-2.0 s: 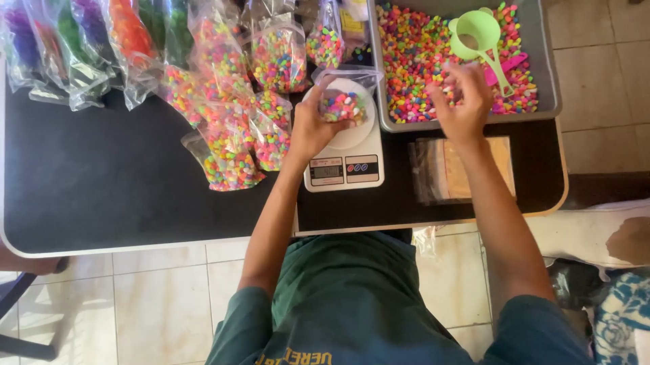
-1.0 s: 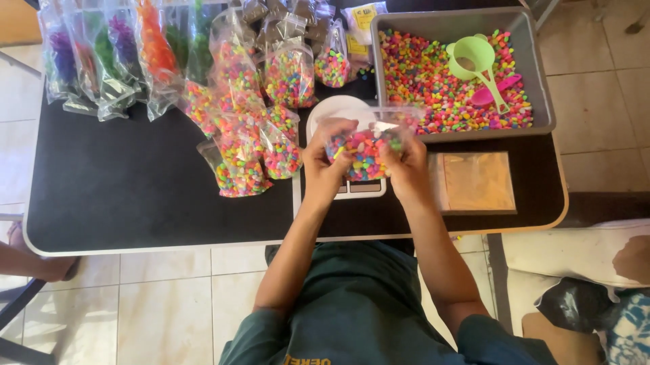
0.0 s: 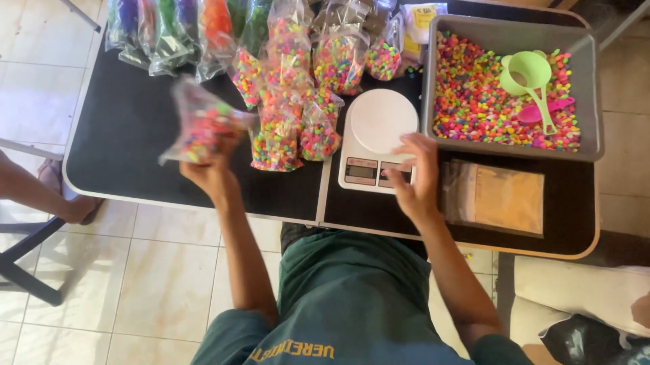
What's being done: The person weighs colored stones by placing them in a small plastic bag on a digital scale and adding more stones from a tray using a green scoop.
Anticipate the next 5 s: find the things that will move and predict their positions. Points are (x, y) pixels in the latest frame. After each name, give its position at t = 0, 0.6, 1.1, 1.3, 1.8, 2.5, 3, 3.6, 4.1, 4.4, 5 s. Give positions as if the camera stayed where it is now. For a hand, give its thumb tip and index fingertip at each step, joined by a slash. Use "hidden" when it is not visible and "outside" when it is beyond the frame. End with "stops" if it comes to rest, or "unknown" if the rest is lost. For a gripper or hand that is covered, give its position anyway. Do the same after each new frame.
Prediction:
clear bag full of colored stones: (206, 127) (242, 117) (239, 117) stops
small clear plastic bag: hidden hidden hidden hidden hidden (472, 196) (437, 210) (388, 144) (386, 146) (389, 154) (385, 174)
stack of empty plastic bags: (496, 197) (496, 197) (496, 197) (496, 197) (508, 197) (524, 189) (510, 193) stops
left hand: (224, 148)/(211, 139) (248, 119)/(233, 107) (216, 112)/(215, 97) (211, 114)/(212, 98) (294, 172)/(291, 156) (452, 215)/(455, 207) (443, 198)/(424, 191) (388, 156)/(380, 133) (393, 165)/(384, 150) (391, 200)/(395, 144) (386, 188)/(370, 181)
right hand: (386, 169)/(402, 138) (433, 185)/(441, 171) (460, 190)/(472, 181) (474, 201)/(496, 183) (460, 197)/(462, 192) (531, 200)/(532, 196) (495, 217)/(481, 173) (417, 155)/(436, 136) (398, 152)/(394, 156) (405, 153)/(406, 160) (406, 156)/(410, 156)

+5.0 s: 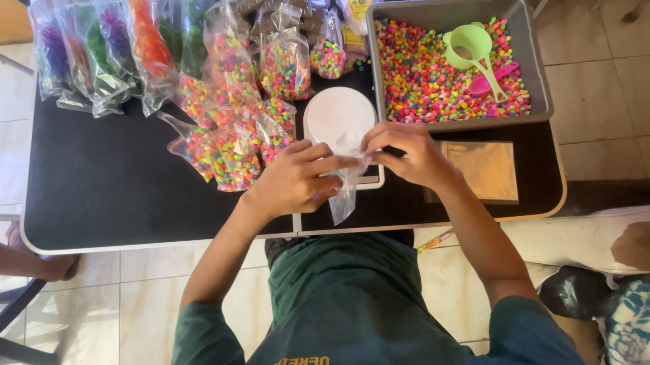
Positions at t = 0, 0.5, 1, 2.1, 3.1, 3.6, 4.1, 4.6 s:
small clear plastic bag: (346, 177) (347, 123) (354, 104) (357, 100) (354, 96) (360, 95) (355, 104) (356, 100)
green plastic scoop: (469, 47) (469, 47) (466, 40) (449, 65) (453, 52) (417, 37) (369, 50) (363, 46)
left hand: (350, 190)/(333, 186) (360, 145)/(340, 139) (365, 128)/(352, 119) (367, 109)/(355, 105) (359, 92)/(345, 90) (370, 96)/(358, 89) (367, 97)/(356, 93) (369, 98)/(357, 94)
right hand: (363, 155)/(367, 155) (402, 97)/(409, 70) (469, 63)/(493, 43) (459, 89)/(469, 56) (454, 80)/(476, 35) (419, 71)/(439, 21) (373, 81)/(384, 42) (378, 71)/(370, 51)

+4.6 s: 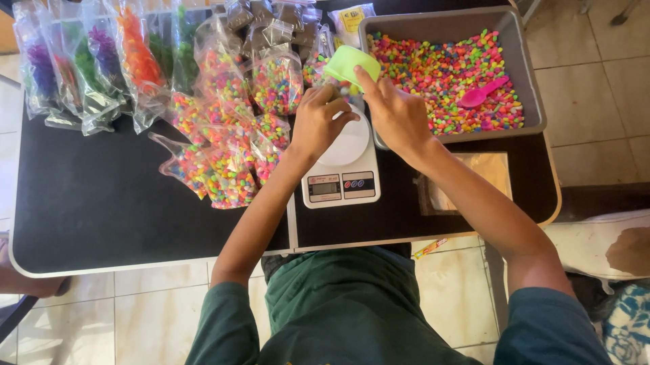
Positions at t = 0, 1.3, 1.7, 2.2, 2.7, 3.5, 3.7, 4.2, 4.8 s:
small clear plastic bag: (347, 118) (333, 109) (338, 101) (342, 116) stops
green plastic scoop: (352, 67) (463, 44) (445, 59) (432, 84) (435, 79) (345, 74) (345, 76) (344, 79) (349, 74)
left hand: (360, 115)/(348, 111) (326, 110)/(333, 97) (342, 94)/(341, 98) (341, 135)/(347, 111) (338, 133)/(355, 105) (321, 120)/(354, 106) (315, 119)/(354, 104) (325, 115)/(353, 107) (327, 120)/(355, 109)
right hand: (368, 89)/(360, 72) (466, 69)/(485, 35) (453, 85)/(467, 49) (434, 112)/(446, 74) (441, 99)/(442, 84) (353, 104)/(365, 55) (350, 106)/(365, 58) (352, 107)/(365, 65) (350, 106)/(376, 53)

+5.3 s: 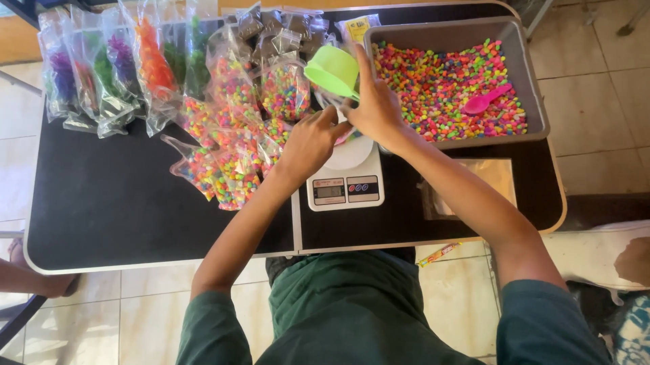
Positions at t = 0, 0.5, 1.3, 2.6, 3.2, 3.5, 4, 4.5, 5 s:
small clear plastic bag: (344, 125) (345, 111) stops
green plastic scoop: (333, 72) (356, 58) (422, 53) (455, 73) (357, 76) (356, 79) (354, 81) (368, 69) (496, 48)
left hand: (335, 127)/(349, 122) (329, 125)/(330, 126) (342, 129)/(341, 129) (343, 133)/(342, 126) (341, 126)/(333, 125) (341, 124)/(332, 122) (342, 125)/(331, 121) (345, 128)/(332, 120) (344, 131)/(330, 126)
right hand: (343, 107)/(358, 44) (363, 93)/(379, 42) (426, 76)/(439, 46) (451, 96)/(448, 79) (357, 106)/(363, 78) (357, 106)/(372, 67) (356, 107)/(372, 67) (378, 96)/(390, 56) (495, 77)/(518, 42)

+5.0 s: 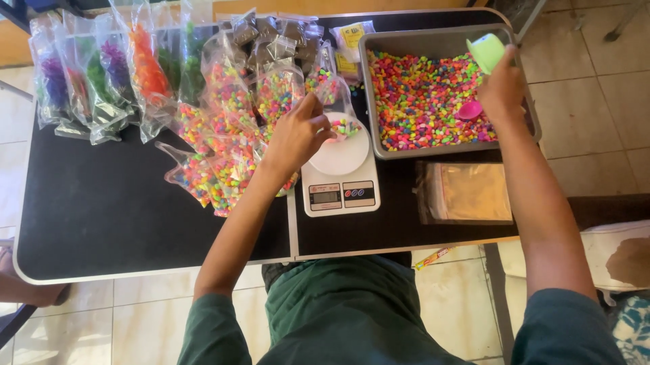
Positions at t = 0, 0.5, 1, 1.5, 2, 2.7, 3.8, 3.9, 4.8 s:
green plastic scoop: (487, 53) (428, 59) (407, 92) (456, 113) (474, 82) (380, 83) (341, 67) (349, 60) (437, 47)
right hand: (487, 81)/(510, 47) (430, 83)/(443, 61) (421, 115)/(421, 85) (464, 132)/(466, 99) (471, 104)/(480, 87) (379, 114)/(376, 88) (345, 100)/(365, 50) (352, 95)/(370, 46) (436, 68)/(454, 41)

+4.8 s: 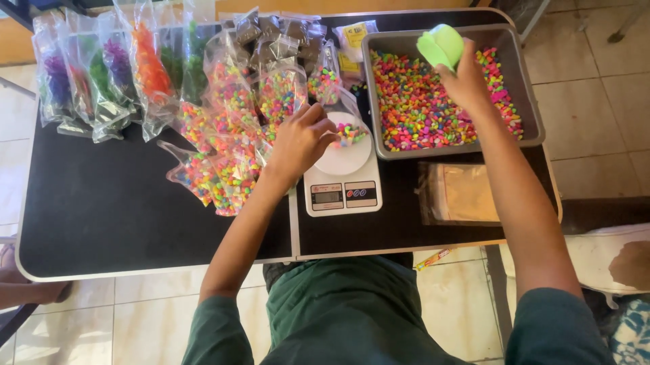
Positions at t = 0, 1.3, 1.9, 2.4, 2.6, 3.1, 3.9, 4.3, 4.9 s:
green plastic scoop: (441, 48) (464, 109) (472, 84) (373, 92) (353, 94) (351, 99) (364, 65) (394, 50) (408, 83)
right hand: (439, 69)/(458, 42) (472, 128)/(480, 95) (469, 107)/(477, 83) (374, 119)/(371, 103) (356, 120)/(362, 96) (358, 124)/(364, 87) (363, 99)/(383, 55) (388, 72)/(413, 41) (421, 100)/(427, 70)

